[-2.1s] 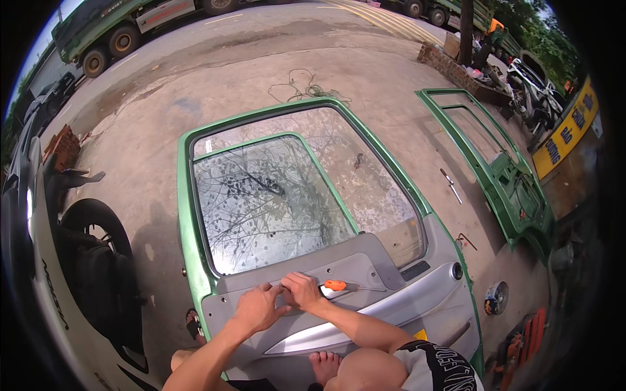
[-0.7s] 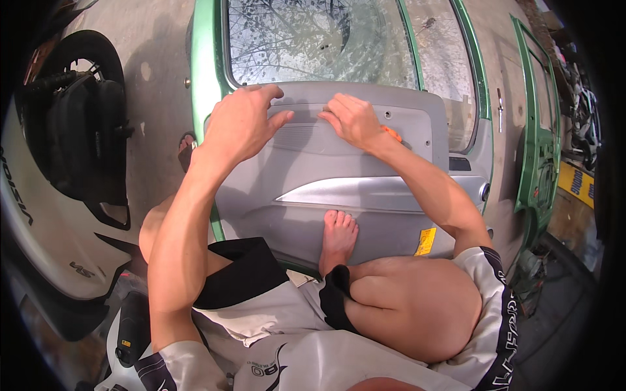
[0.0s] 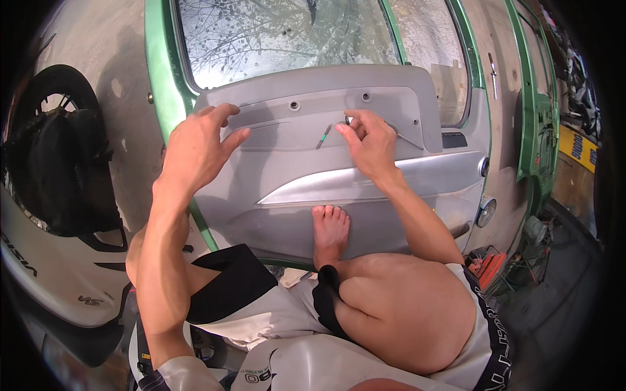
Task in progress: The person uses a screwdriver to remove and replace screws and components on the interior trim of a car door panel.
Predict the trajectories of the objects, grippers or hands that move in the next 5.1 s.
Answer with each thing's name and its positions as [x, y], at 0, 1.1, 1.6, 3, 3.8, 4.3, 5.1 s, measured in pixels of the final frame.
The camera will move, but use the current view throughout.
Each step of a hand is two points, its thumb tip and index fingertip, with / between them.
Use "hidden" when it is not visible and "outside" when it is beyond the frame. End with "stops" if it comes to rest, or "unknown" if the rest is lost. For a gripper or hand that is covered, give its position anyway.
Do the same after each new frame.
orange-handled screwdriver: [383, 127] [326, 119] [300, 123] [275, 123] [284, 132] [283, 124] [271, 145]
left hand: [243, 132]/[232, 113] [234, 150]/[221, 129] [255, 142]/[246, 115] [290, 127]/[231, 60] [293, 136]/[242, 69] [290, 133]/[249, 66] [286, 141]/[236, 84]
right hand: [337, 130]/[344, 121] [317, 131]/[323, 106] [300, 125]/[286, 117] [285, 158]/[266, 150] [259, 119]/[263, 101] [260, 121]/[265, 97] [290, 188]/[264, 182]

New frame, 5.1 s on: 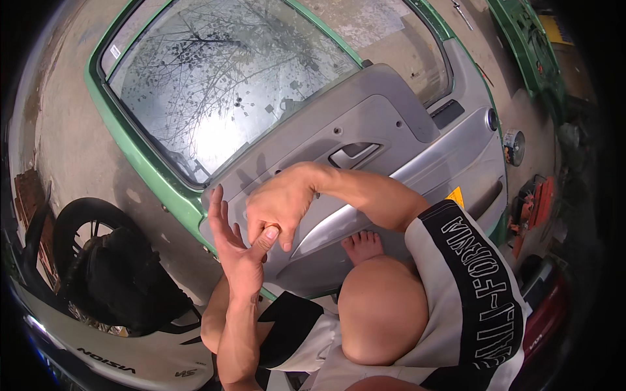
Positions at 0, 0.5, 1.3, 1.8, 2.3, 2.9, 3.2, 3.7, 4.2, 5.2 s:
orange-handled screwdriver: [270, 229] [261, 234] [272, 226] [259, 218] [261, 214] [277, 221] [268, 204] [283, 210] [279, 218] [276, 224]
left hand: [278, 227]/[218, 190] [274, 230]/[212, 186] [276, 222]/[214, 183] [258, 214]/[203, 185] [254, 212]/[217, 190] [278, 216]/[250, 192] [274, 202]/[243, 180] [295, 212]/[268, 186] [288, 222]/[231, 180] [280, 225]/[214, 182]
right hand: [302, 254]/[280, 257] [290, 249]/[272, 249] [247, 221]/[248, 220] [244, 210]/[239, 218] [269, 238]/[246, 241] [301, 255]/[280, 254] [260, 227]/[247, 217] [258, 203]/[256, 197] [292, 241]/[280, 241] [290, 246]/[266, 236]

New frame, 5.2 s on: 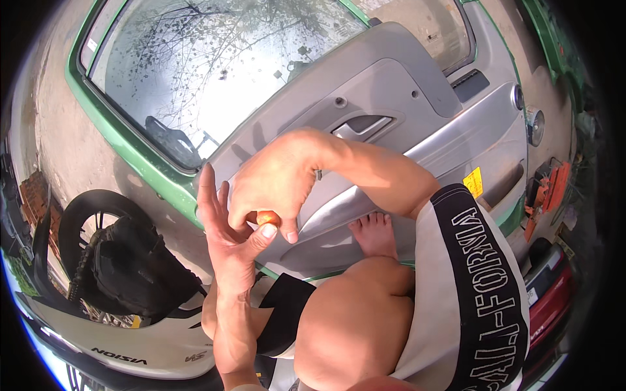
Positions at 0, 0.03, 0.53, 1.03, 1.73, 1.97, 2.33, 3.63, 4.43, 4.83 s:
orange-handled screwdriver: [268, 217] [266, 220] [236, 215] [247, 214] [253, 229] [228, 216] [224, 217] [252, 178] [260, 208] [256, 198]
left hand: [268, 223]/[196, 174] [272, 225]/[200, 174] [254, 224]/[184, 180] [246, 217]/[189, 175] [253, 225]/[179, 177] [238, 216]/[165, 179] [223, 218]/[158, 180] [258, 183]/[225, 158] [265, 175]/[268, 198] [306, 204]/[274, 209]
right hand: [287, 238]/[259, 228] [291, 235]/[264, 230] [227, 230]/[216, 216] [218, 208]/[211, 198] [226, 223]/[225, 226] [245, 246]/[215, 229] [215, 230]/[204, 226] [248, 178]/[238, 150] [402, 93]/[416, 80] [395, 92]/[409, 76]

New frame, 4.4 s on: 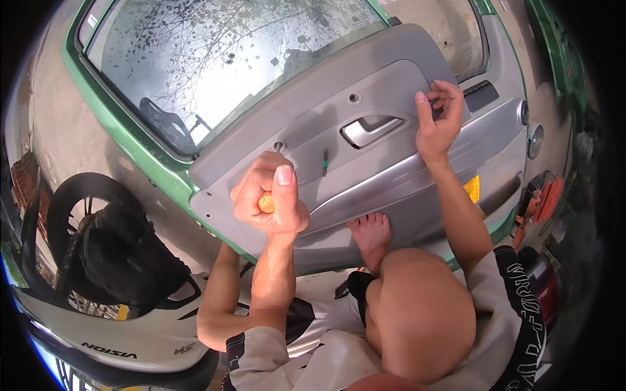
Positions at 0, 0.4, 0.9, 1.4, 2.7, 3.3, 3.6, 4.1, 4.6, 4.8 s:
orange-handled screwdriver: [268, 200] [262, 187] [253, 196] [275, 199] [259, 198] [267, 206] [275, 187] [239, 181] [257, 206] [262, 210]
left hand: [277, 165]/[275, 189] [318, 199]/[282, 201] [266, 166]/[267, 191] [330, 194]/[300, 200] [257, 170]/[281, 172] [298, 185]/[281, 196] [308, 187]/[280, 195] [247, 155]/[265, 172] [301, 187]/[279, 193] [307, 201]/[278, 198]
right hand: [417, 95]/[433, 83] [411, 92]/[427, 78] [407, 94]/[423, 80] [403, 93]/[421, 78] [406, 94]/[423, 78] [408, 100]/[424, 82] [404, 94]/[422, 78] [402, 90]/[420, 75] [411, 97]/[429, 81] [423, 96]/[440, 83]

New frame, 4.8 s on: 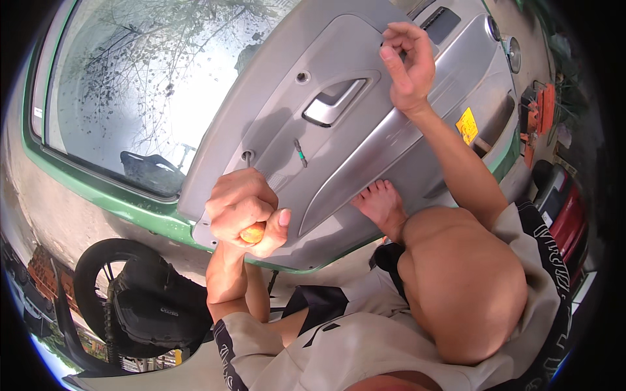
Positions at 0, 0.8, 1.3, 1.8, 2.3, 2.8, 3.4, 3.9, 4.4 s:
orange-handled screwdriver: [252, 230] [230, 277] [273, 341] [242, 336] [312, 239] [293, 194] [304, 260] stops
screwdriver bit with green band: [300, 153] [300, 153] [300, 153] [300, 153] [300, 153] [300, 153] [300, 153] [302, 125] [345, 153]
small dark screw: [248, 155] [243, 160] [243, 160] [243, 160] [243, 160] [244, 146] [244, 125] [248, 123] [289, 127]
small dark screw: hidden hidden [165, 103] [188, 109] [322, 138] [323, 141] [325, 145] stops
left hand: [287, 209]/[260, 214] [209, 334]/[218, 290] [302, 242]/[271, 253] [259, 253]/[243, 268] [322, 189]/[298, 192] [293, 157]/[267, 152] [252, 142]/[249, 133] [236, 153]/[248, 123] [278, 158]/[284, 130]
right hand: [375, 48]/[389, 28] [410, 38]/[415, 35] [185, 97]/[170, 92] [196, 108]/[198, 96] [340, 131]/[334, 121] [333, 136]/[331, 122] [287, 141]/[295, 121] [300, 123]/[301, 115] [368, 133]/[366, 114]

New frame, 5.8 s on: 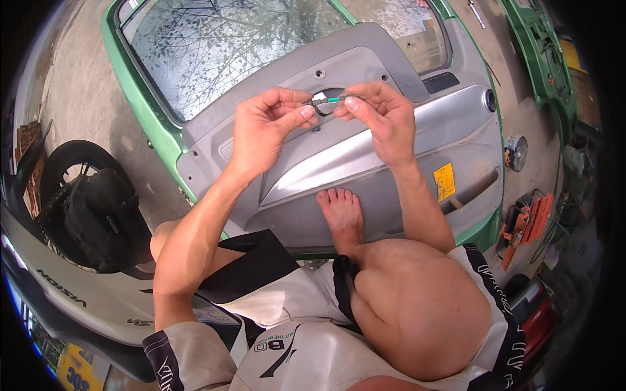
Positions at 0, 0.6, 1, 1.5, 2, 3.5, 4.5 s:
screwdriver bit with green band: [332, 100] [331, 112] [339, 113] [333, 102] [336, 95] [363, 102] [362, 103]
small dark screw: [309, 104] [314, 110] [319, 116] [318, 107] hidden [342, 109] [339, 109]
left hand: [309, 110]/[308, 99] [309, 114]/[311, 108] [316, 121]/[316, 113] [319, 115]/[318, 104] [313, 119]/[308, 97] [348, 118]/[347, 102] [335, 118]/[329, 104]
right hand: [349, 101]/[348, 95] [341, 109]/[345, 112] [350, 107]/[352, 115] [339, 103]/[340, 92] [344, 94]/[347, 86] [382, 97]/[374, 93] [376, 101]/[375, 95]

